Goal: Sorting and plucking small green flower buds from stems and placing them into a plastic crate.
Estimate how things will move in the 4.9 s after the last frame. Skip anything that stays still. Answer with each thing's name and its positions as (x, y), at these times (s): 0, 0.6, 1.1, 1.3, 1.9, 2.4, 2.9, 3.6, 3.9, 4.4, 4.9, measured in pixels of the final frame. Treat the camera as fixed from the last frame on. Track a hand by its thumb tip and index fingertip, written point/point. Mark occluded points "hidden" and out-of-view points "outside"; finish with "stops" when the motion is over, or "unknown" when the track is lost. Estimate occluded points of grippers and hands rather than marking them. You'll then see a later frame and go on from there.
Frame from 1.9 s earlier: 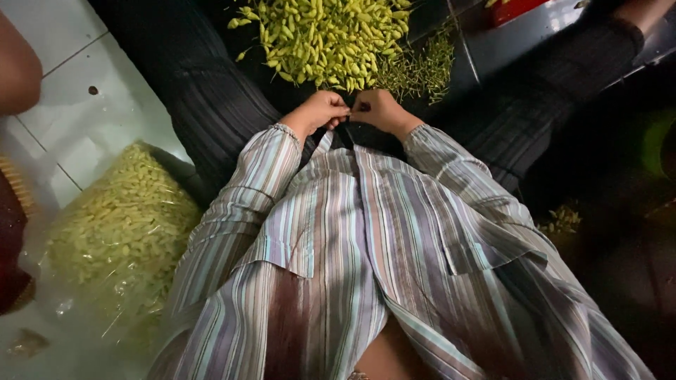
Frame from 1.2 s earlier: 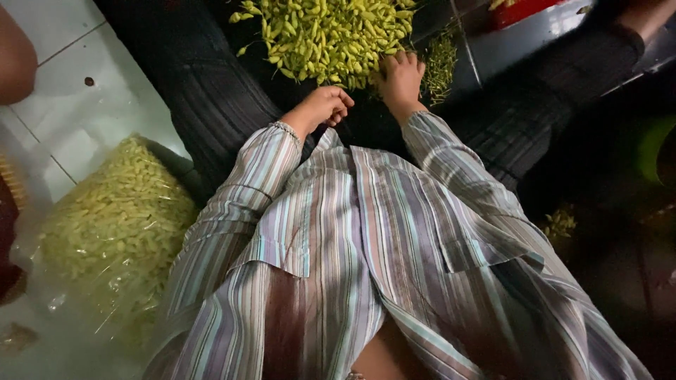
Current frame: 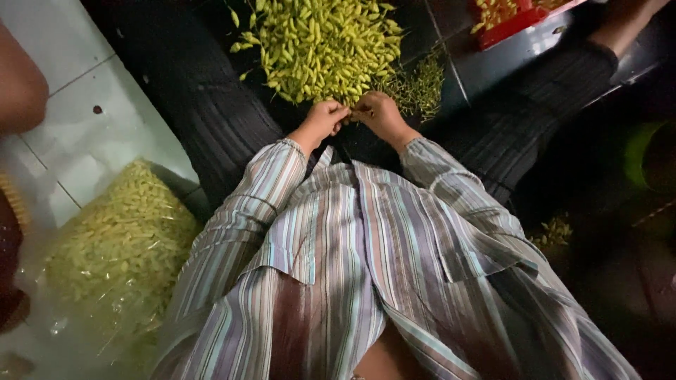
handful of small green buds: hidden hidden hidden hidden hidden hidden (325, 116) (337, 112) (337, 113) (344, 110) (351, 108)
left hand: (347, 109)/(347, 116) (342, 105)/(341, 111) (337, 100)/(338, 110) (338, 102)/(337, 111) (336, 103)/(336, 115) (342, 114)/(338, 113) (330, 101)/(331, 101) (342, 100)/(343, 95) (343, 100)/(345, 99) (352, 104)/(354, 104) (360, 93)/(359, 97)
right hand: (354, 110)/(356, 104) (349, 107)/(352, 108) (346, 110)/(353, 108) (343, 115)/(351, 111) (346, 108)/(353, 111) (346, 115)/(351, 117) (363, 128)/(360, 129) (412, 83)/(414, 80) (380, 92)/(387, 88) (387, 83)/(391, 80) (369, 89)/(364, 81)

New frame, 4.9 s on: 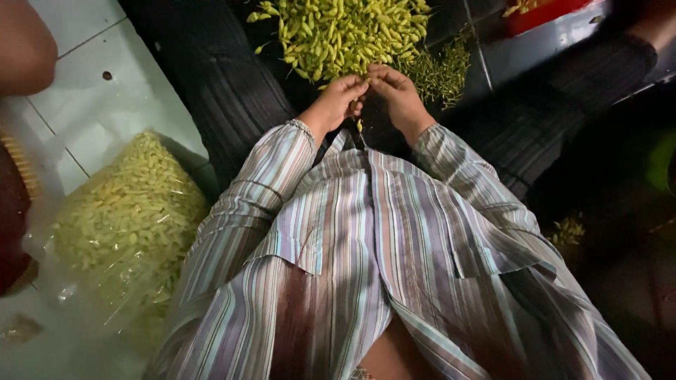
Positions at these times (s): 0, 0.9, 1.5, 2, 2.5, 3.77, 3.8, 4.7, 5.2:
handful of small green buds: (355, 101) hidden hidden (330, 79) hidden (325, 74) (324, 74) (356, 103) (357, 103)
left hand: (365, 87)/(364, 90) (355, 84)/(355, 87) (325, 70)/(328, 77) (324, 61)/(338, 67) (315, 57)/(353, 69) (321, 54)/(334, 69) (319, 54)/(332, 69) (369, 93)/(370, 94) (369, 90)/(367, 93)
right hand: (374, 83)/(369, 74) (405, 76)/(411, 51) (378, 104)/(379, 98) (356, 75)/(357, 60) (340, 82)/(338, 79) (349, 107)/(352, 104) (349, 107)/(352, 104) (377, 97)/(380, 90) (375, 95)/(377, 90)

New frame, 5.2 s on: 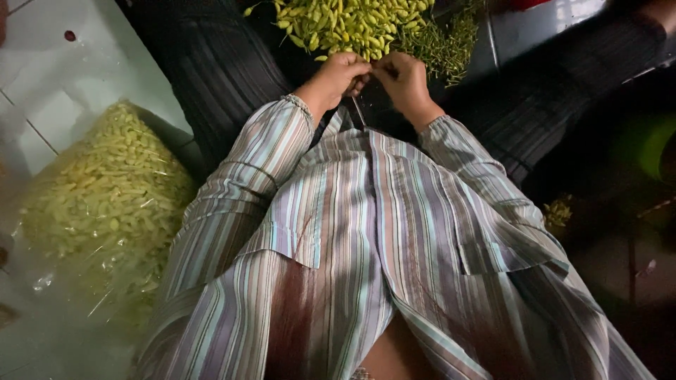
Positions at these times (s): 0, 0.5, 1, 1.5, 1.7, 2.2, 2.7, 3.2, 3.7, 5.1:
handful of small green buds: (355, 80) (350, 67) (347, 70) (359, 78) (355, 79) (351, 77) (347, 76) (350, 81) hidden (349, 78)
left hand: (368, 67)/(367, 70) (352, 56)/(358, 53) (348, 60)/(356, 55) (365, 57)/(371, 59) (364, 57)/(367, 64) (368, 71)/(364, 78) (357, 52)/(359, 66) (364, 65)/(364, 68) (366, 68)/(361, 73) (359, 61)/(361, 63)
right hand: (375, 72)/(377, 67) (424, 44)/(428, 31) (391, 53)/(396, 48) (374, 60)/(373, 53) (378, 58)/(375, 57) (398, 52)/(404, 50) (386, 59)/(389, 56) (381, 76)/(381, 73) (378, 72)/(382, 69) (373, 66)/(376, 59)

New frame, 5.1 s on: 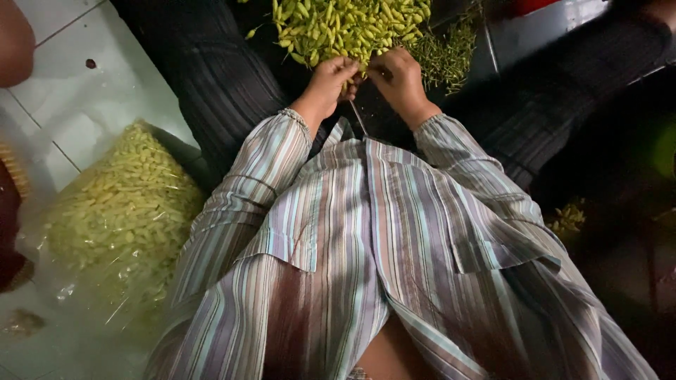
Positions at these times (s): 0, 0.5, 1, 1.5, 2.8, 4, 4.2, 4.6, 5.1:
left hand: (356, 67)/(359, 69) (359, 68)/(360, 70) (358, 68)/(360, 74) (345, 58)/(352, 61) (362, 75)/(366, 71) (346, 72)/(353, 78) (355, 75)/(354, 83) (359, 78)/(364, 75) (367, 79)/(362, 83)
right hand: (370, 71)/(372, 64) (372, 69)/(377, 69) (373, 66)/(377, 69) (384, 55)/(388, 50) (379, 67)/(378, 63) (387, 58)/(387, 50) (388, 58)/(389, 53) (375, 74)/(378, 70) (376, 73)/(375, 67)

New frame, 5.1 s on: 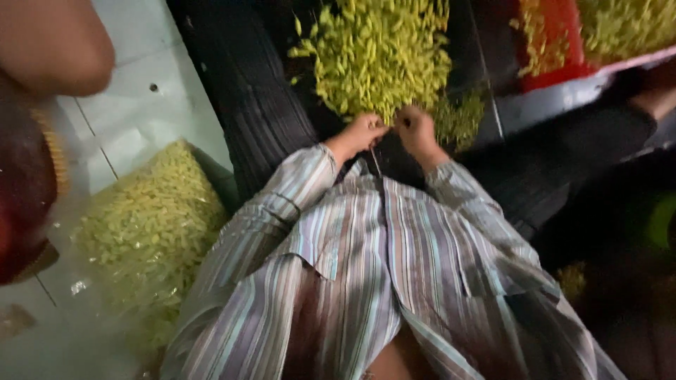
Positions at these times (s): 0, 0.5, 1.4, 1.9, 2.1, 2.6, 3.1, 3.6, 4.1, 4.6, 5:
handful of small green buds: (375, 137) (367, 126) (368, 127) (369, 126) (370, 129) (366, 129) (368, 133) (370, 134) (368, 140) (371, 136) (365, 128)
left hand: (388, 128)/(383, 130) (375, 113)/(376, 116) (378, 124)/(381, 122) (384, 125)/(377, 129) (383, 120)/(378, 124) (373, 119)/(378, 119) (383, 124)/(382, 123) stops
right hand: (397, 124)/(398, 119) (396, 116)/(402, 111) (400, 113)/(402, 114) (392, 115)/(395, 115) (392, 112)/(397, 113) (405, 119)/(407, 112) (389, 126)/(395, 118) (391, 118)/(396, 119) (388, 116)/(391, 120) (387, 117)/(393, 118) (383, 120)/(391, 124)

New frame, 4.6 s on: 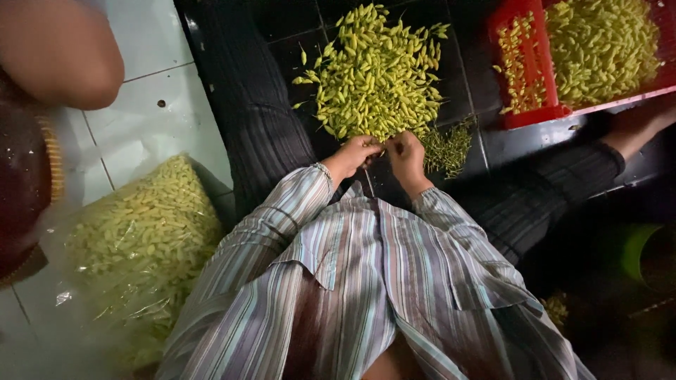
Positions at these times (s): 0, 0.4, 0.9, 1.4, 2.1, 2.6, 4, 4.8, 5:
handful of small green buds: (370, 156) (365, 149) (359, 139) (362, 138) (360, 137) (359, 135) (360, 143) stops
left hand: (382, 148)/(380, 148) (381, 148)/(379, 147) (364, 131)/(371, 126) (370, 130)/(373, 130) (374, 134)/(373, 135) (369, 132)/(367, 133) (371, 148)/(372, 142) (364, 136)/(370, 137) (370, 136)/(370, 138)
right hand: (387, 140)/(393, 142) (384, 143)/(391, 147) (396, 141)/(396, 139) (390, 141)/(393, 135) (385, 137)/(387, 137) (405, 142)/(410, 125) (375, 134)/(379, 136) (393, 117)/(395, 115) (400, 126)/(402, 123)

